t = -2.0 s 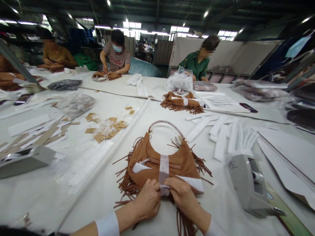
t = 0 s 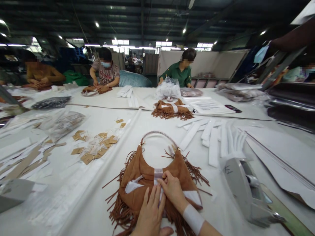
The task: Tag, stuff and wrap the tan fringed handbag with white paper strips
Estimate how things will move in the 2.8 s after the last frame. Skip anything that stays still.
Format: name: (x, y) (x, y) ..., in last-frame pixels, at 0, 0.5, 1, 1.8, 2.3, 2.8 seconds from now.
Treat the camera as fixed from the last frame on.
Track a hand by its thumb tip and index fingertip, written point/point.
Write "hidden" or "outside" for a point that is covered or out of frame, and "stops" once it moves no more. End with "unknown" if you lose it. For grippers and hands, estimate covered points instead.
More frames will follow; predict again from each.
white paper strip: (158, 180) (157, 185) (158, 185) (158, 183) (158, 182) (158, 189)
piece of clear tape: hidden hidden hidden outside (170, 197) (154, 180)
left hand: (169, 229)/(165, 192) (165, 224)/(165, 198) (165, 224)/(165, 198) (168, 228)/(165, 197) (172, 230)/(165, 193) (169, 226)/(163, 191)
right hand: (159, 178)/(161, 179) (297, 211)/(287, 216) unknown

